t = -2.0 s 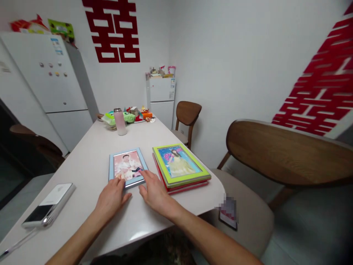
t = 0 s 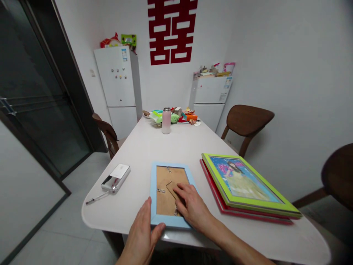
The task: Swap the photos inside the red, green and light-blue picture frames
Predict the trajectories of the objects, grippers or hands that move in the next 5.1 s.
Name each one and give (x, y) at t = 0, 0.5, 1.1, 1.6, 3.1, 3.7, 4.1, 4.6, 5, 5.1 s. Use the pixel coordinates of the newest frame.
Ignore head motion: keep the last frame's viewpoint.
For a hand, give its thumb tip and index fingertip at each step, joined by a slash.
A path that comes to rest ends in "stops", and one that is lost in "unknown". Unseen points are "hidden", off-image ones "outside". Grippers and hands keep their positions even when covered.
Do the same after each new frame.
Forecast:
light-blue picture frame: (174, 191) (173, 192) (177, 194) (175, 193) (178, 194) (184, 204) (182, 194) (182, 195) (186, 194) (186, 193)
brown backing board with stand: (174, 191) (171, 190) (171, 192) (171, 189) (172, 192) (168, 186) (134, 191) (135, 194) (137, 196) (126, 193)
left hand: (157, 221)/(152, 199) (158, 224)/(154, 202) (156, 204)/(153, 185) (155, 203)/(154, 185) (156, 203)/(154, 185) (161, 189)/(161, 184) (127, 192)/(130, 196) (125, 197)/(123, 204) (127, 196)/(125, 189) (145, 197)/(141, 183)
right hand: (179, 199)/(172, 190) (179, 199)/(172, 190) (188, 185)/(183, 187) (160, 189)/(159, 193) (173, 181)/(171, 174) (177, 189)/(174, 179) (193, 188)/(192, 180) (198, 189)/(197, 175) (201, 186)/(202, 169) (200, 185)/(201, 167)

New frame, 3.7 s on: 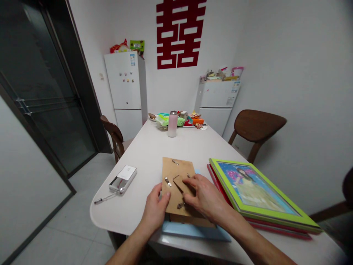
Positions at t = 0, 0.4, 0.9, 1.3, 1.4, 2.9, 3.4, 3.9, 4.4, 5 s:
light-blue picture frame: (193, 210) (190, 199) (191, 200) (196, 199) (197, 199) (190, 201) stops
brown backing board with stand: (181, 190) (148, 193) (146, 196) (148, 199) (141, 195) (141, 195) (141, 195) (141, 195) (141, 195) (144, 200)
pink portrait photo with cream paper back: hidden (188, 199) (188, 199) (194, 198) (194, 197) (159, 193) (180, 190) (194, 200) (189, 200) (189, 200)
left hand: (169, 193)/(169, 187) (136, 194)/(138, 198) (134, 198)/(131, 206) (135, 198)/(133, 190) (153, 200)/(150, 185) (167, 219)/(165, 193) (172, 193)/(170, 182) (180, 221)/(177, 199) (182, 223)/(182, 205) (138, 228)/(137, 203)
right hand: (186, 194)/(182, 183) (201, 194)/(200, 185) (207, 195)/(206, 180) (211, 192)/(211, 175) (210, 191)/(211, 173) (170, 187)/(167, 178) (192, 184)/(190, 174) (203, 188)/(200, 176) (198, 188)/(195, 180) (156, 213)/(156, 196)

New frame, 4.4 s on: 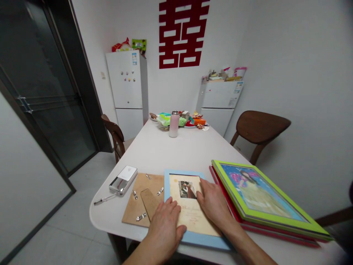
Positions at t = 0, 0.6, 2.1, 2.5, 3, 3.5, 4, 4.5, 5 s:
brown backing board with stand: (146, 198) (146, 205) (195, 200) (195, 198) (196, 201) (194, 200) (193, 205) (196, 203) (193, 203)
left hand: (184, 227)/(184, 208) (138, 231)/(137, 204) (192, 241)/(188, 216) (193, 244)/(188, 224) (192, 244)/(188, 224) (192, 243)/(188, 222) (189, 244)/(187, 221) (188, 245)/(186, 228) (188, 245)/(186, 228)
right hand: (200, 191)/(197, 182) (157, 215)/(157, 198) (202, 210)/(196, 200) (206, 196)/(199, 192) (205, 192)/(200, 194) (205, 193)/(205, 202) (207, 200)/(202, 201) (199, 229)/(187, 229) (176, 196)/(174, 201)

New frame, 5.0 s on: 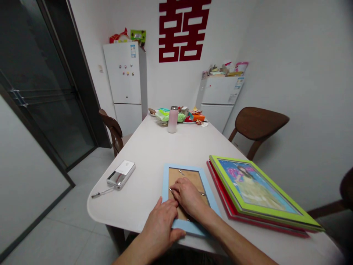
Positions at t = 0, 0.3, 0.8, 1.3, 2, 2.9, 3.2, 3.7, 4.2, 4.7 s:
green picture frame: (257, 188) (257, 188) (257, 188) (257, 188) (257, 188) (257, 188) (265, 201) (201, 168) (193, 168) (193, 168)
red picture frame: (250, 206) (250, 206) (250, 206) (250, 206) (250, 206) (250, 206) (256, 209) (198, 177) (195, 177) (195, 177)
light-blue picture frame: (188, 197) (187, 196) (189, 197) (189, 202) (195, 187) (274, 181) (270, 180) (202, 154) (190, 153) (190, 153)
pink portrait photo with cream paper back: hidden hidden hidden hidden hidden (265, 179) (261, 178) (197, 153) (189, 151) (188, 151)
left hand: (183, 236)/(181, 219) (183, 237)/(181, 219) (183, 236)/(181, 217) (185, 245)/(181, 216) (195, 202)/(190, 199) (253, 200)/(240, 184) (253, 214)/(234, 183) (179, 176)/(180, 159) (171, 162)/(164, 148) (224, 165)/(198, 127)
right hand: (173, 190)/(170, 194) (174, 187)/(173, 190) (181, 169)/(182, 171) (186, 168)/(184, 171) (202, 193)/(191, 187) (283, 183)/(272, 173) (288, 190)/(275, 190) (211, 160)/(209, 158) (211, 151)/(214, 140) (214, 156)/(222, 127)

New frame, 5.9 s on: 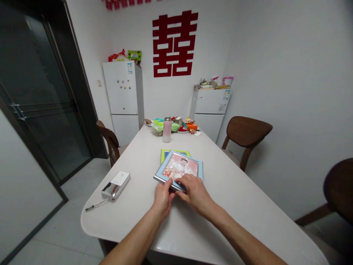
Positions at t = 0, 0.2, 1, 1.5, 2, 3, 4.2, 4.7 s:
light-blue picture frame: (180, 170) (188, 182) (189, 230) (188, 216) (189, 217) (191, 219) (191, 217) (194, 218)
brown backing board with stand: hidden hidden (189, 228) (187, 213) (187, 214) (188, 216) (167, 204) (145, 207)
pink portrait photo with cream paper back: (180, 169) (189, 182) hidden hidden hidden hidden (193, 200) (193, 200)
left hand: (174, 175)/(176, 177) (183, 192)/(183, 187) outside/(211, 261) outside/(196, 227) outside/(186, 240) outside/(185, 248) (156, 201)/(155, 193) (137, 204)/(132, 190)
right hand: (178, 189)/(176, 182) (199, 181)/(199, 169) (207, 209)/(206, 194) (206, 210)/(200, 199) (186, 209)/(182, 206) (184, 197)/(178, 187) (191, 211)/(186, 197) (212, 208)/(209, 193)

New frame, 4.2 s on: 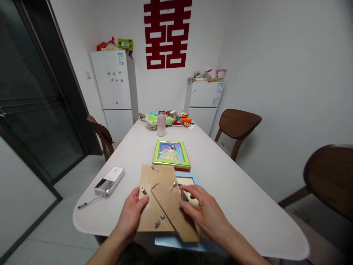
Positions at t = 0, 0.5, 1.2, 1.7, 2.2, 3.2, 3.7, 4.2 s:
light-blue picture frame: (185, 208) (189, 208) (196, 211) (193, 212) stops
brown backing board with stand: (161, 198) (140, 201) stops
pink portrait photo with cream paper back: (187, 191) (187, 191) (189, 203) (160, 202) (163, 205) (180, 194) (191, 207) (195, 209)
left hand: (150, 195)/(149, 187) (131, 199)/(126, 186) (211, 221)/(198, 181) (150, 200)/(144, 180) (153, 213)/(150, 195) (176, 206)/(171, 188) (180, 238)/(178, 208) (179, 238)/(182, 214)
right hand: (185, 202)/(181, 189) (205, 198)/(202, 184) (203, 190)/(208, 172) (211, 197)/(207, 187) (199, 197)/(197, 184) (191, 191)/(187, 180) (201, 194)/(197, 181) (203, 193)/(198, 182)

